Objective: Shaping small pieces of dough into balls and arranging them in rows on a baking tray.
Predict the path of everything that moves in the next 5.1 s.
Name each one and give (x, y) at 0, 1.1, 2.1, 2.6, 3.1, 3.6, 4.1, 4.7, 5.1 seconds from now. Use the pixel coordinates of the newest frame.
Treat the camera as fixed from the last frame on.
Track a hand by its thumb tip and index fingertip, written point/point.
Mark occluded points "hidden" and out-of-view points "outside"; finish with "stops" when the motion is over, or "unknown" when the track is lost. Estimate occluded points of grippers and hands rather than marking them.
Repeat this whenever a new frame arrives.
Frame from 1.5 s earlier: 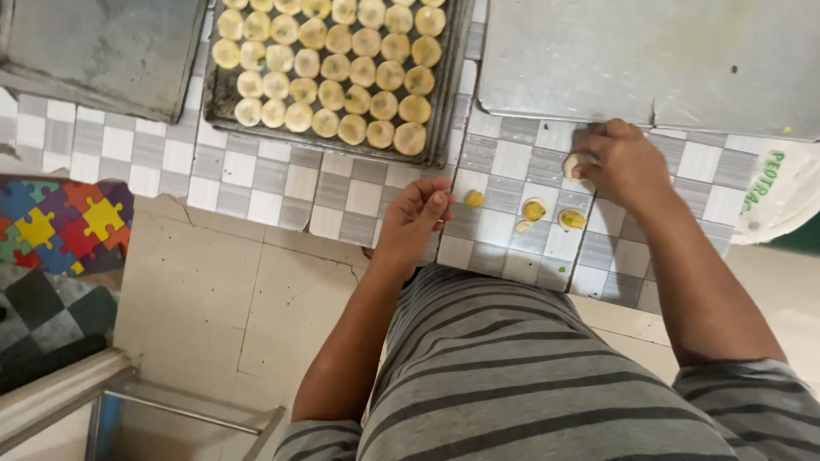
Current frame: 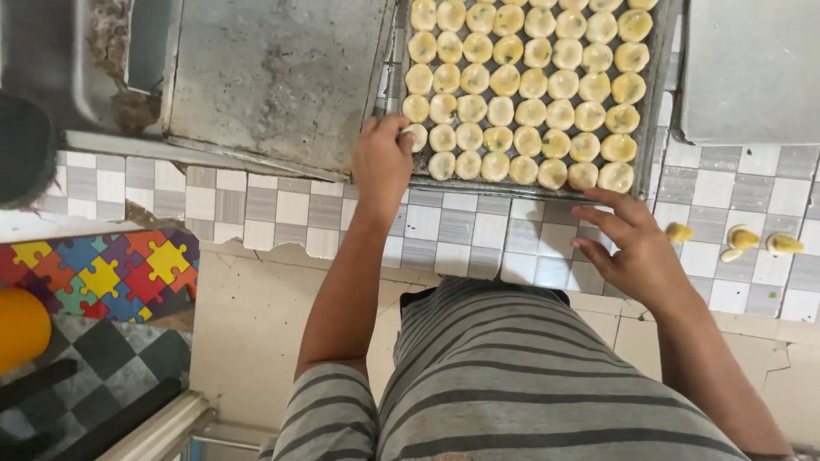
yellowish dough piece: (784, 243) (784, 243) (762, 248) outside outside outside outside outside outside
left hand: (409, 134)/(407, 123) (452, 165)/(414, 125) (775, 254)/(765, 207) outside outside outside outside outside outside
right hand: (575, 241)/(576, 211) (646, 247)/(656, 210) (746, 269)/(763, 255) outside outside outside outside outside outside

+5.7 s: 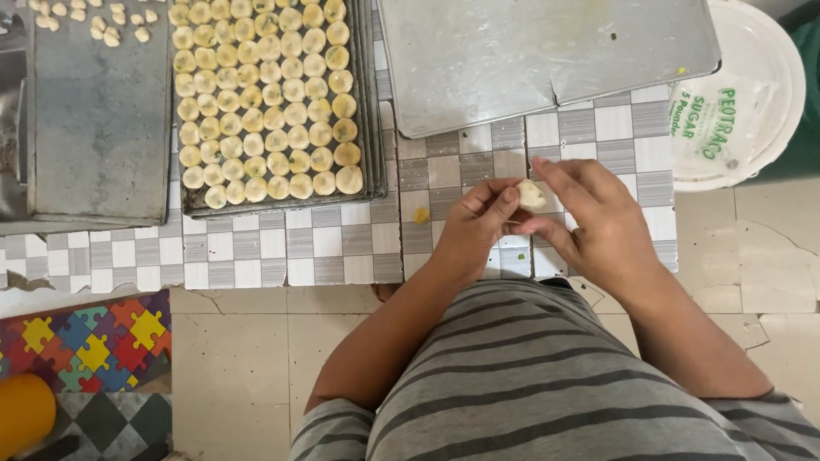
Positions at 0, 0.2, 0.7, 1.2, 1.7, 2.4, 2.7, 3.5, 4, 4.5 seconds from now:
yellowish dough piece: (530, 195) (534, 199) (557, 189) (574, 181) (572, 181) (570, 181) (576, 179) (575, 181) (377, 208) (176, 197)
left hand: (512, 193)/(522, 183) (523, 194)/(534, 196) (508, 194)/(520, 195) (493, 200)/(507, 199) (487, 203)/(502, 203) (478, 200)/(487, 195) (487, 200)/(496, 191) (467, 208)/(477, 198) (368, 204)/(392, 194) (169, 195)/(162, 178)
right hand: (522, 216)/(536, 166) (535, 207)/(542, 193) (574, 186)/(595, 176) (576, 194)/(581, 176) (547, 141)/(579, 91) (576, 181)/(585, 169) (571, 176)/(587, 167) (577, 184)/(578, 170) (377, 210)/(380, 207) (304, 228)/(288, 206)

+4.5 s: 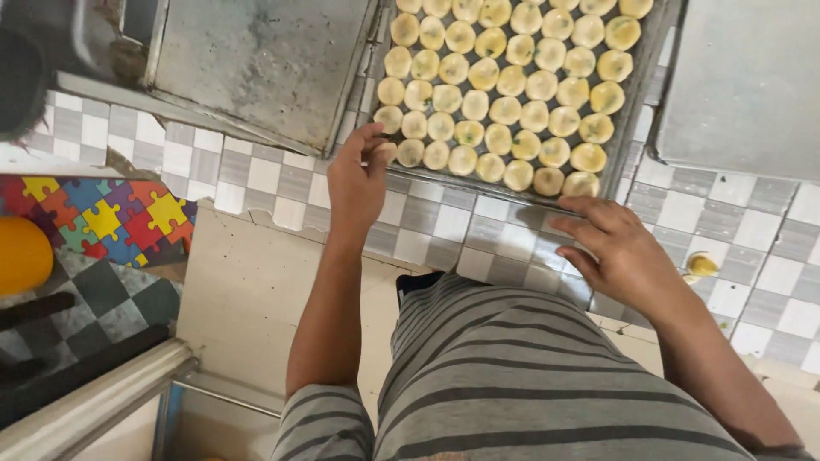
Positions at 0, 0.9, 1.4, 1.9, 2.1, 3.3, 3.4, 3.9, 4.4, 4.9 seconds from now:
left hand: (385, 150)/(381, 127) (414, 187)/(396, 141) (415, 188)/(387, 134) (418, 162)/(391, 109) (419, 142)/(389, 83) (438, 182)/(418, 117) (438, 202)/(416, 133) (433, 124)/(399, 57) (431, 77)/(401, 17) (436, 50)/outside
right hand: (557, 251)/(549, 221) (527, 262)/(527, 231) (522, 265)/(521, 233) (526, 269)/(529, 236) (530, 275)/(533, 242) (533, 279)/(537, 243) (530, 277)/(533, 241) (528, 271)/(531, 237) (536, 275)/(543, 240) (530, 272)/(538, 238)

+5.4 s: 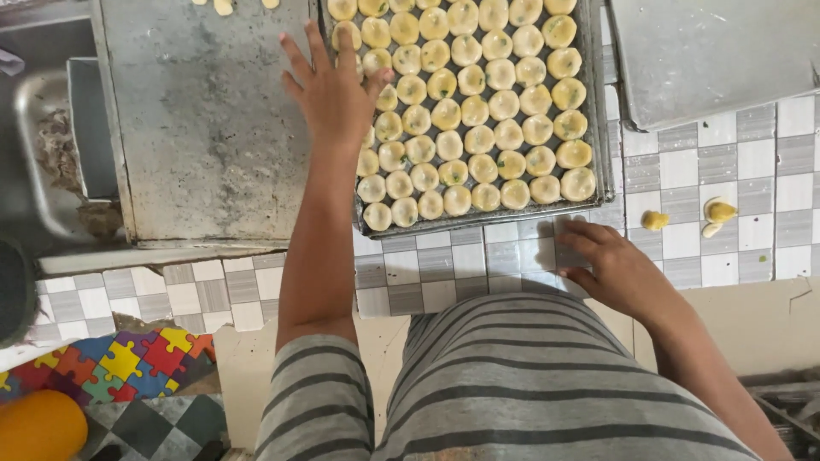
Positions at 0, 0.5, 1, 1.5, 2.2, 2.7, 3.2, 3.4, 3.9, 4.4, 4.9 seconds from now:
left hand: (388, 70)/(343, 29) (381, 36)/outside (414, 76)/(372, 24) (418, 100)/(377, 53) (428, 159)/(385, 108) (434, 202)/(383, 151) (450, 238)/(401, 187) (454, 250)/(405, 204) (469, 252)/(429, 198) (499, 242)/(456, 187) (500, 210)/(443, 160)
right hand: (565, 275)/(559, 237) (564, 268)/(559, 230) (564, 260)/(558, 224) (564, 266)/(558, 229) (560, 279)/(551, 241) (561, 279)/(551, 242) (529, 247)/(519, 210) (518, 242)/(518, 191) (535, 257)/(540, 202) (581, 252)/(576, 198) (607, 242)/(607, 183)

